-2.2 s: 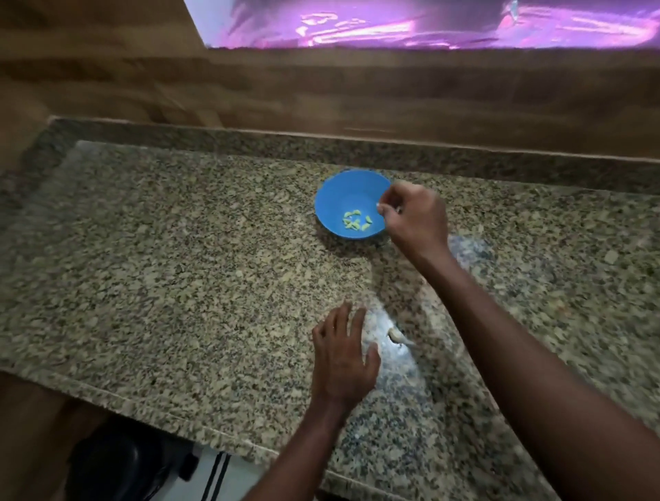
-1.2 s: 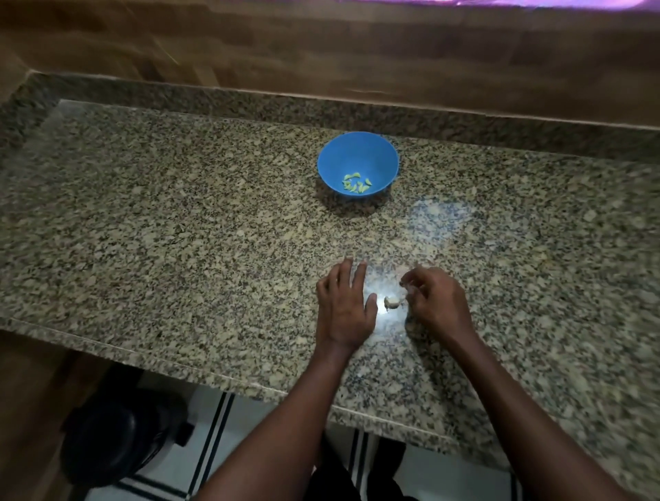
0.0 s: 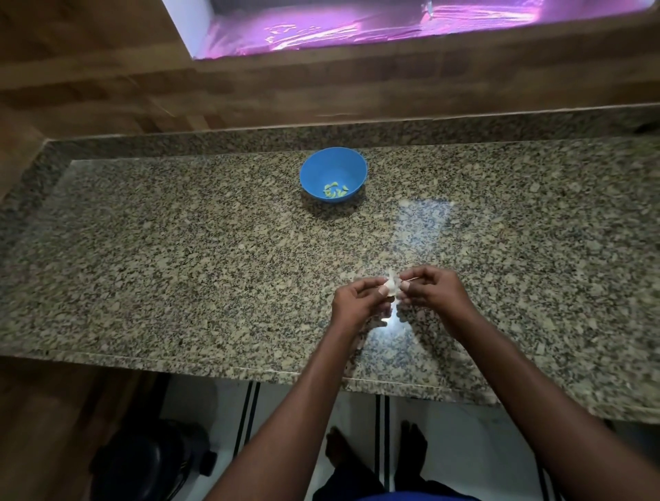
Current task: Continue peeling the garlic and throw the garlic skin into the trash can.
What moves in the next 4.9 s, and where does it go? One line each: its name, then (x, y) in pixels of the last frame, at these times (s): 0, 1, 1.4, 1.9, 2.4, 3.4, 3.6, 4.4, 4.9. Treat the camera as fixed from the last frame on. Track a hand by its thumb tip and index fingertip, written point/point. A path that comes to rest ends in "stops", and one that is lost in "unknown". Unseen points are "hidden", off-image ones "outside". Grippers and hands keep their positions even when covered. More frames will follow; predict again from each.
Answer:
garlic bulb piece with stem: (391, 285) (402, 259) (388, 259) (374, 275) (374, 275) (374, 275) hidden hidden hidden
small garlic clove: hidden hidden (421, 272) hidden hidden (413, 291) (401, 286) (413, 279) (419, 279)
left hand: (387, 293)/(386, 286) (402, 261)/(400, 259) (387, 263)/(387, 257) (364, 284)/(355, 258) (367, 293)/(353, 269) (367, 284)/(368, 277) (396, 284)/(396, 282) (406, 282)/(405, 285) (409, 277)/(408, 281)
right hand: (403, 288)/(405, 283) (412, 262)/(407, 268) (427, 275)/(426, 274) (424, 294)/(422, 293) (422, 290)/(424, 284) (420, 297)/(417, 296) (409, 287)/(410, 287) (420, 284)/(420, 287) (429, 282)/(432, 286)

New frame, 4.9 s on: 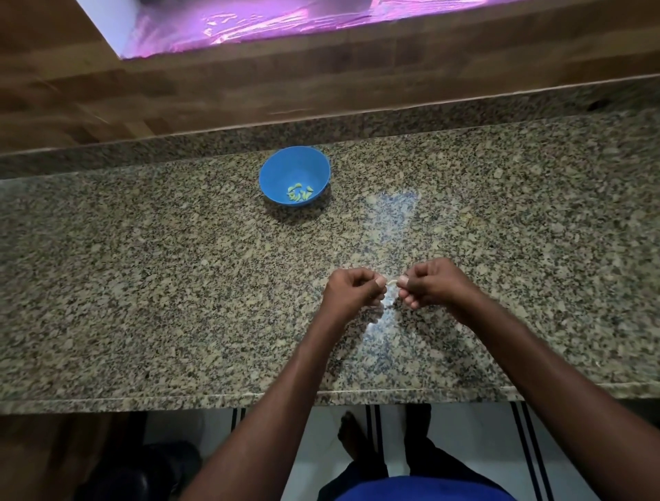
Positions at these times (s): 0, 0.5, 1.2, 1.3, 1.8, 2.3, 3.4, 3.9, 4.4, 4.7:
small garlic clove: (392, 282) (396, 283) (390, 272) (392, 270) (402, 270) (406, 270) (411, 271) (395, 250) hidden hidden
left hand: (382, 282)/(381, 285) (388, 286)/(390, 285) (387, 277)/(390, 274) (389, 274)/(391, 272) (395, 273)/(396, 269) (400, 270)/(396, 270) (392, 272)/(393, 275) (384, 282)/(385, 285) (386, 290)/(389, 290) (385, 306)/(394, 309)
right hand: (403, 284)/(406, 289) (405, 290)/(403, 294) (413, 280)/(416, 289) (412, 281)/(404, 279) (408, 270)/(411, 279) (413, 270)/(410, 280) (414, 272)/(415, 280) (397, 248)/(398, 247) (430, 285)/(429, 284) (439, 294)/(436, 295)

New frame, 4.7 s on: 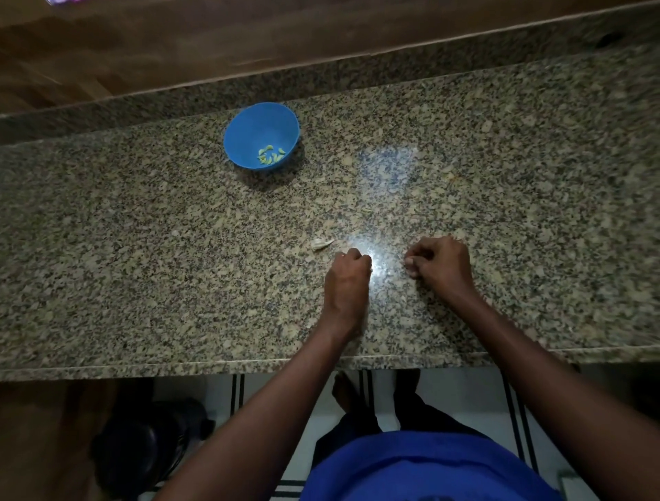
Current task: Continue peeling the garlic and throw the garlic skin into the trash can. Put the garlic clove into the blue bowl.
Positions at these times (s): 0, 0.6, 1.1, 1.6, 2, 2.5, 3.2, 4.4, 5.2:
bits of garlic skin: hidden hidden (312, 277) (257, 312) (209, 342) (141, 385) outside hidden hidden
left hand: (356, 274)/(365, 277) (344, 285)/(352, 288) (314, 287)/(311, 280) (360, 293)/(367, 288) (333, 300)/(340, 307) (141, 384)/(135, 391) outside (122, 460)/(129, 459) outside
right hand: (412, 260)/(408, 262) (408, 251)/(401, 255) (365, 280)/(368, 282) (387, 282)/(389, 285) (378, 291)/(382, 295) (208, 356)/(210, 356) outside (126, 441)/(135, 432) outside

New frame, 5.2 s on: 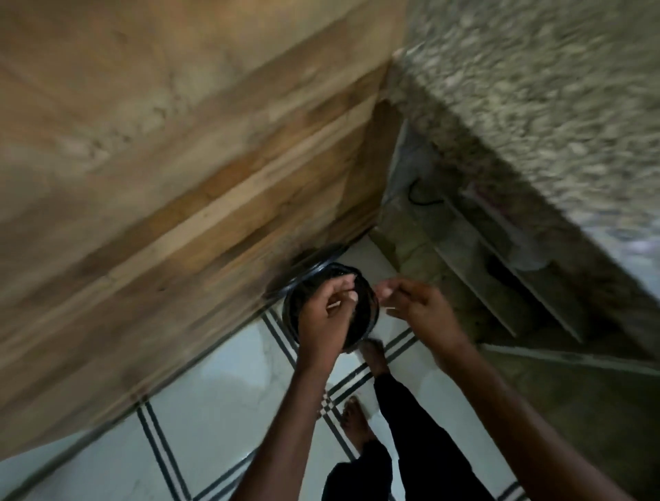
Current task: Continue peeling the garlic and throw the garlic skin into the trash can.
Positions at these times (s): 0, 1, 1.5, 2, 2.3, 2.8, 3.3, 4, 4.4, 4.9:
left hand: (353, 294)/(358, 277) outside outside outside outside outside outside unknown
right hand: (384, 294)/(377, 294) outside outside outside outside outside outside outside outside outside

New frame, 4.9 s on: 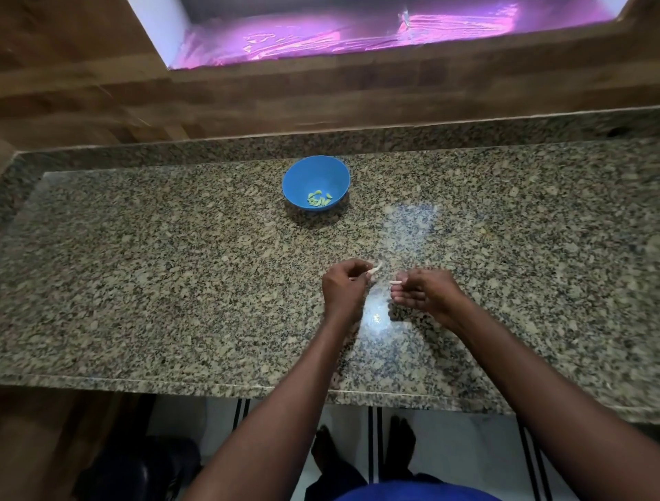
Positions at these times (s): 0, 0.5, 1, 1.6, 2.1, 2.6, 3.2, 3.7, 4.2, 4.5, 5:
garlic bulb piece with stem: (371, 272) (364, 285) stops
small garlic clove: (395, 282) (397, 298) (396, 300) (394, 303) (393, 306) (397, 300) (403, 299) (409, 294) (404, 293) (410, 295) (413, 294)
left hand: (368, 274)/(369, 265) (349, 304)/(343, 280) (354, 309)/(343, 284) (354, 311)/(343, 285) (355, 310)/(344, 285) (391, 303)/(390, 301) (394, 301)/(394, 302) (399, 294)/(399, 294) (398, 294)/(395, 298) (402, 297)/(400, 299) (403, 297)/(403, 303)
right hand: (405, 286)/(401, 284) (403, 299)/(405, 298) (398, 303)/(405, 300) (403, 303)/(405, 303) (398, 309)/(401, 307) (407, 305)/(405, 302) (410, 300)/(413, 315) (416, 302)/(419, 305) (415, 315)/(414, 313) (418, 297)/(419, 297) (422, 297)/(420, 297)

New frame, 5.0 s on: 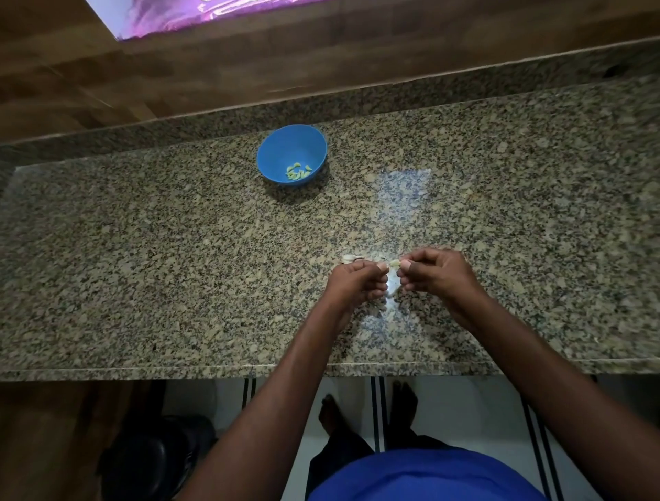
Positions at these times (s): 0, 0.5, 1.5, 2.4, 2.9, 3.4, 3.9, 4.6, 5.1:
left hand: (384, 268)/(386, 273) (391, 264)/(391, 266) (380, 273)/(378, 266) (392, 275)/(389, 268) (393, 270)/(391, 261) (391, 271)/(395, 260) (390, 273)/(394, 264) (404, 269)/(396, 269) (386, 273)/(386, 275)

